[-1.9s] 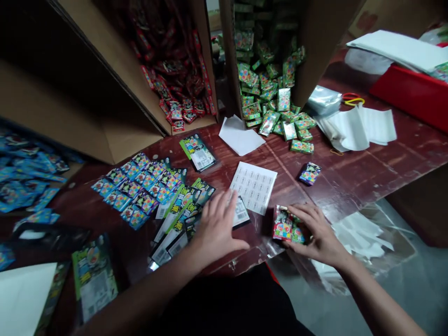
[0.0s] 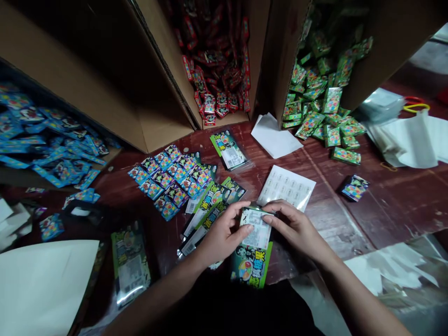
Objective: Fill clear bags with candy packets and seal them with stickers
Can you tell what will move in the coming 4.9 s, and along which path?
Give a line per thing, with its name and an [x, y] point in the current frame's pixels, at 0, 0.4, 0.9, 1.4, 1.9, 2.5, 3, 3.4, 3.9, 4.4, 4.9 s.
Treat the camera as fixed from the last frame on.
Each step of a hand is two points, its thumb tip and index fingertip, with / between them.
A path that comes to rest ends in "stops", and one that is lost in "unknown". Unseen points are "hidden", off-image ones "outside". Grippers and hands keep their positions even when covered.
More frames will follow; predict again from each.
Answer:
clear bag with green printed card: [252, 247] [251, 241] [250, 239] [251, 237] [248, 226] [248, 226] [248, 226] [248, 226] [247, 232] [249, 241] [251, 214]
white sticker sheet: [287, 190] [287, 190] [287, 190] [287, 190] [281, 195] [284, 188] [279, 185] [280, 186] [290, 181] stops
left hand: [252, 228]/[250, 205] [243, 208]/[248, 207] [249, 204]/[250, 205] [249, 207]/[250, 205] [274, 186]/[279, 162] [285, 160]/[282, 159] [278, 155]/[274, 163] [280, 157]/[276, 165] [244, 200]/[246, 200] [248, 210]/[251, 205] [235, 193]/[232, 178]
right hand: [268, 221]/[265, 211] [272, 220]/[269, 214] [267, 207]/[265, 209] [268, 211]/[266, 211] [301, 185]/[303, 178] [307, 171]/[306, 175] [321, 164]/[313, 167] [311, 162]/[311, 150] [306, 190]/[311, 169] [259, 208]/[263, 176] [285, 203]/[304, 175]

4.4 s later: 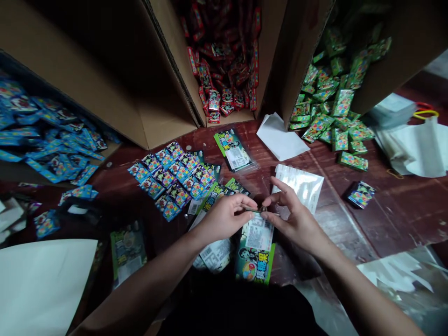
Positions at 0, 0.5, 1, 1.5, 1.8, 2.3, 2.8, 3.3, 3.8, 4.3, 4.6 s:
clear bag with green printed card: [255, 247] [258, 219] [259, 202] [259, 230] [262, 240] [263, 257] [269, 259] [271, 262] [268, 264] [269, 271] [270, 272]
left hand: [255, 215]/[258, 210] [241, 197]/[238, 181] [243, 216]/[233, 205] [259, 224]/[248, 196] [264, 237]/[248, 193] [251, 220]/[253, 218] [265, 221]/[264, 220] [267, 225]/[265, 221] [264, 233]/[260, 224] [267, 239]/[267, 233] [269, 243]/[268, 236]
right hand: [267, 213]/[272, 180] [294, 209]/[315, 182] [269, 209]/[297, 189] [283, 204]/[290, 190] [282, 209]/[307, 191] [278, 225]/[297, 195] [288, 226]/[304, 192] [293, 224]/[305, 186] [294, 232]/[299, 197] [295, 245]/[299, 207] [298, 243]/[300, 203]

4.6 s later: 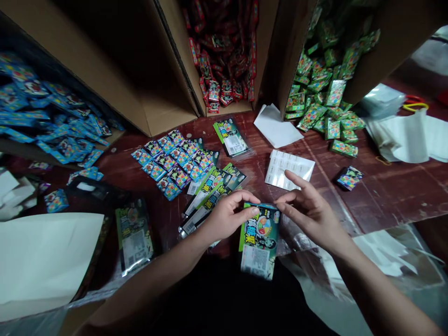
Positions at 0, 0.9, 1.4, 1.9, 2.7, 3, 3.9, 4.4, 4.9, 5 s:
clear bag with green printed card: [259, 240] [258, 245] [133, 235] [145, 226] [126, 227] [119, 234] [114, 245] stops
clear bag with green printed card: [217, 232] [217, 232] [217, 232] [226, 220] [206, 232] [203, 231] [192, 210] [185, 216] [172, 227] [168, 234]
left hand: [258, 211]/[258, 206] [253, 213]/[256, 208] [103, 207]/[100, 203] [232, 220]/[228, 203] [143, 244]/[127, 224] [134, 247]/[112, 237] [195, 200]/[197, 194] [177, 209]/[185, 200] [150, 217]/[162, 211] [146, 235]/[151, 222]
right hand: [283, 208]/[287, 175] [267, 215]/[262, 207] [220, 204]/[226, 188] [244, 199]/[246, 191] [229, 213]/[228, 205] [222, 205]/[224, 205] [205, 187]/[208, 179] [182, 194]/[191, 199] [178, 225]/[185, 224] [176, 223]/[180, 214]

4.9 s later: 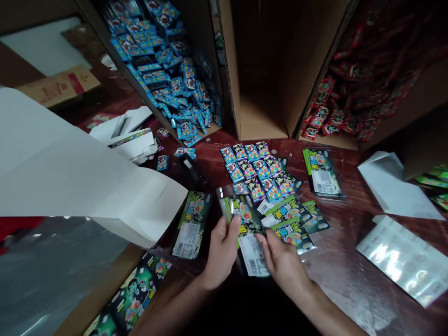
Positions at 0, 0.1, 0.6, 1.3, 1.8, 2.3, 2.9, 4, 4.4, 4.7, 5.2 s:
clear bag with green printed card: [246, 233] [239, 237] [273, 247] [254, 244] [282, 238] [287, 241] [300, 247] [312, 237] [318, 243] [322, 243] [325, 227]
blue candy packet: [242, 189] [242, 189] [242, 189] [250, 181] [324, 250] [328, 255] hidden hidden hidden hidden hidden
purple candy packet: [255, 189] [255, 189] [258, 187] [261, 183] [300, 221] [349, 269] [357, 264] [384, 266] [379, 276] [375, 264] hidden
left hand: [239, 217]/[242, 213] [230, 231]/[229, 218] [233, 256]/[258, 241] [258, 263]/[266, 227] [285, 255]/[298, 222] [288, 257]/[309, 227] [305, 266]/[327, 232] [322, 260]/[344, 225] [328, 261]/[357, 233] [328, 265]/[352, 229] [346, 146]/[363, 125]
right hand: [259, 239]/[256, 237] [258, 236]/[255, 225] [247, 207]/[237, 188] [256, 200]/[253, 169] [324, 270]/[327, 234] [355, 304]/[353, 248] [372, 290]/[370, 255] [394, 294]/[411, 260] [388, 301]/[395, 263] [380, 295]/[398, 262] outside

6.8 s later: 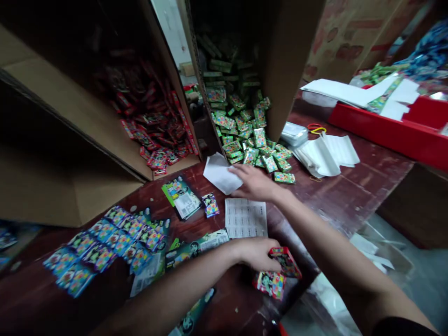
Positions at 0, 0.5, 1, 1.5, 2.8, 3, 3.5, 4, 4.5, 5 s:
clear bag with green printed card: [199, 248] [199, 248] [199, 248] [199, 248] [199, 248] [199, 248] [199, 248] [205, 254] [171, 331] [181, 334]
small green candy box: [283, 177] [309, 206] [304, 237] [308, 249] [303, 244] [301, 274] [240, 297] [234, 309] [227, 324] [225, 335]
red candy packet: [265, 281] [252, 261] [225, 324] [234, 331] [239, 330] [239, 330] [228, 335] [222, 329] [206, 322] [203, 332]
red candy packet: [285, 261] [268, 235] [239, 296] [250, 307] [275, 298] [280, 291] stops
red candy packet: [276, 286] [273, 274] [273, 274] [275, 280] [267, 256] stops
left hand: [280, 276]/[281, 270] [264, 245]/[258, 243] [232, 298]/[229, 289] [245, 309]/[240, 297] outside/[274, 292] outside/[249, 289] outside/[213, 288] [202, 286]/[202, 240] outside/[158, 312] outside/[166, 313]
right hand: [234, 195]/[229, 170] [310, 211]/[309, 191] [316, 242]/[313, 221] [285, 296]/[261, 257] [309, 259]/[301, 225] [303, 289]/[296, 250] [240, 313]/[260, 259] outside/[215, 302] outside/[206, 287] outside/[203, 307]

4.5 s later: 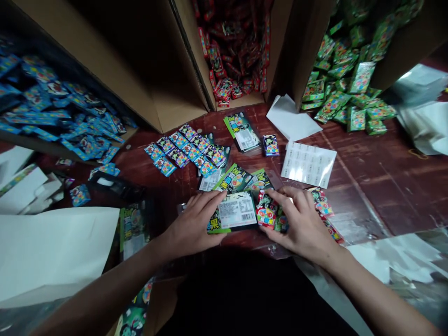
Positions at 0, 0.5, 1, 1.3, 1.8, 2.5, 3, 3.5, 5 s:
clear bag with green printed card: [227, 212] [231, 218] [231, 219] [231, 212] [240, 207] [255, 203] [260, 186] [251, 193] [272, 204]
white sticker sheet: [309, 164] [309, 164] [309, 164] [309, 164] [309, 164] [309, 164] [309, 164] [309, 164] [292, 153]
small green candy box: [281, 220] [278, 226] [270, 217] [269, 212] [266, 202] hidden hidden hidden hidden
red candy packet: [266, 211] [261, 217] [257, 217] [255, 210] hidden hidden hidden hidden hidden
left hand: [225, 231]/[227, 193] [222, 235]/[229, 199] [231, 236]/[237, 204] [229, 229]/[233, 195] [238, 225]/[242, 191] [255, 189]/[245, 176] unknown
right hand: [268, 225]/[271, 190] [273, 239]/[264, 202] [276, 231]/[265, 203] [278, 228]/[265, 197] [270, 223]/[256, 188] [278, 184]/[278, 171] [275, 180]/[271, 168] [264, 176]/[263, 180] [297, 177]/[287, 159]

